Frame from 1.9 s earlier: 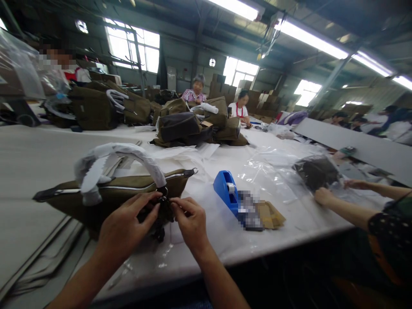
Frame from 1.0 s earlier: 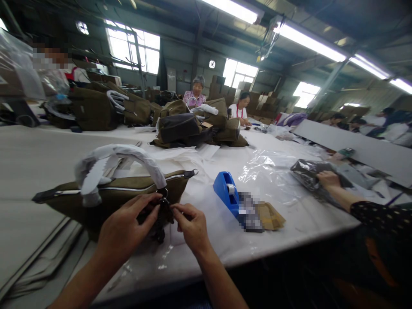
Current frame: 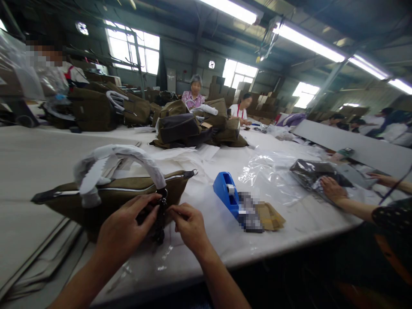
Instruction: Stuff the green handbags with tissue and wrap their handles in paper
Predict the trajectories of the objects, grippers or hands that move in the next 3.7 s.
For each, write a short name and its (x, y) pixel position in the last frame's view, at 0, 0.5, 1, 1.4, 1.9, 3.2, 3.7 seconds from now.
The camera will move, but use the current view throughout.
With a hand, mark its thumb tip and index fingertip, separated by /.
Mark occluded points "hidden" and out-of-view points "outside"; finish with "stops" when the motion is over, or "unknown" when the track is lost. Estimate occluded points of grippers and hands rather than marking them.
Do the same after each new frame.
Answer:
leopard-print charm with dark tassel: (162, 221) (164, 220) (161, 222) (161, 220) (164, 218) (155, 216) (152, 218)
left hand: (156, 206)/(159, 197) (159, 205)/(159, 196) (161, 205)/(158, 199) (153, 204)/(153, 202) (157, 211)/(156, 204) (152, 206)/(148, 200) (151, 209)/(150, 204)
right hand: (169, 213)/(162, 213) (170, 203)/(161, 202) (162, 205)/(157, 198) (166, 200)/(166, 199) (166, 206)/(166, 203) (164, 203)/(162, 204) (158, 204)/(157, 205)

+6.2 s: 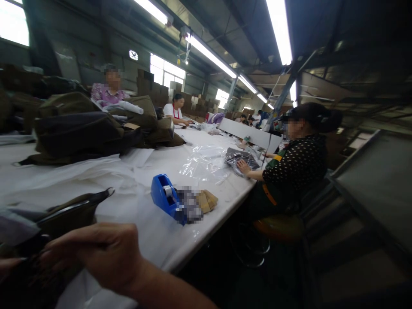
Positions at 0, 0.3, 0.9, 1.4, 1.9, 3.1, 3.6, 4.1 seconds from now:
olive green handbag with wrapped handles: (29, 236) outside outside outside outside outside outside outside
leopard-print charm with dark tassel: hidden (35, 282) (26, 287) (21, 291) (16, 294) (35, 288) (45, 289) (42, 292)
right hand: (55, 251)/(40, 243) (51, 255)/(51, 246) (35, 267)/(34, 257) (27, 269)/(30, 259) (33, 268)/(20, 274) (42, 279)/(54, 257) (30, 294)/(64, 263) (40, 300)/(42, 307)

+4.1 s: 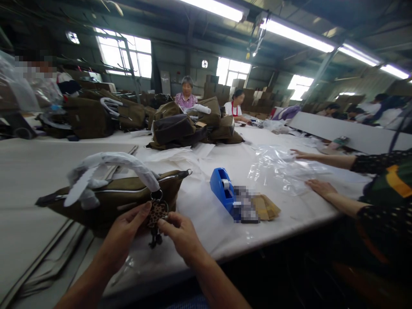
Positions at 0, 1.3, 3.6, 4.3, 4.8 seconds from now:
leopard-print charm with dark tassel: (157, 218) (157, 212) (144, 216) (146, 219) (147, 222)
white tissue paper sheet: hidden hidden (189, 241) (154, 239) (148, 234)
left hand: (154, 205)/(159, 204) (153, 204)/(158, 201) (141, 204)/(150, 210) (145, 209)/(152, 219) (148, 210)/(155, 224)
right hand: (157, 222)/(156, 226) (171, 215)/(176, 196) (204, 212)/(205, 206) (161, 211)/(158, 207) (154, 203)/(148, 208)

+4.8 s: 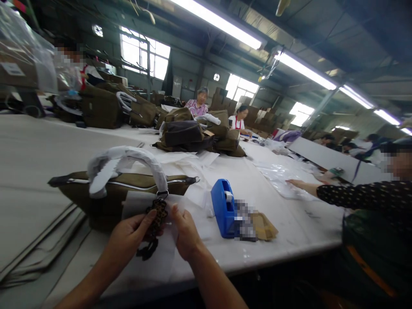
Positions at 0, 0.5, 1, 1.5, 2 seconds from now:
white tissue paper sheet: (156, 236) (147, 237) (154, 241) (148, 248) (151, 245)
left hand: (161, 211)/(160, 226) (117, 214)/(115, 212) (157, 215)/(156, 209) (157, 215)/(153, 215) (156, 217)/(153, 204)
right hand: (169, 204)/(158, 209) (159, 206)/(158, 199) (156, 207)/(155, 203) (177, 211)/(169, 214) (156, 217)/(157, 216)

